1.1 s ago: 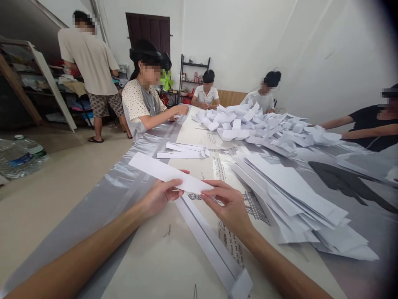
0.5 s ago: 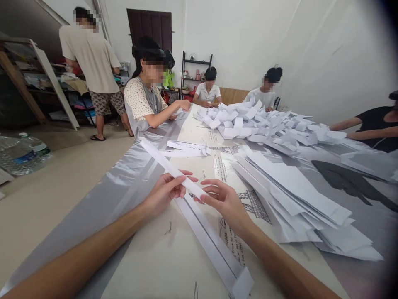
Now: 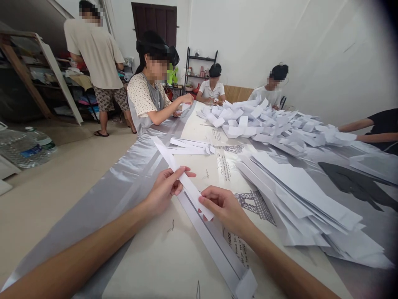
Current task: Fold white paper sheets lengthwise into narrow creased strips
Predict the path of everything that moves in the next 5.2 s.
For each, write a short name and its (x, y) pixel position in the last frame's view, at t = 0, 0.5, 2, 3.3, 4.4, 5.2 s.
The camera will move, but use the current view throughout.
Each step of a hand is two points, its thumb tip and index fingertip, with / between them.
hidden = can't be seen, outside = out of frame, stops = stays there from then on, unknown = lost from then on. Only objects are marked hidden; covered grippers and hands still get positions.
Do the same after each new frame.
white paper strip: (182, 178) (184, 160) (188, 190) (179, 171) (202, 178) (205, 170)
folded white paper strips with a tucked end: (216, 247) (216, 247) (216, 247) hidden (196, 207) (196, 207)
left hand: (187, 167)/(191, 173) (194, 174)/(194, 178) (196, 184)/(198, 200) (182, 164)/(187, 175) (189, 183)/(182, 197) (181, 177)/(186, 169)
right hand: (199, 198)/(201, 204) (213, 190)/(210, 178) (232, 171)/(226, 178) unknown

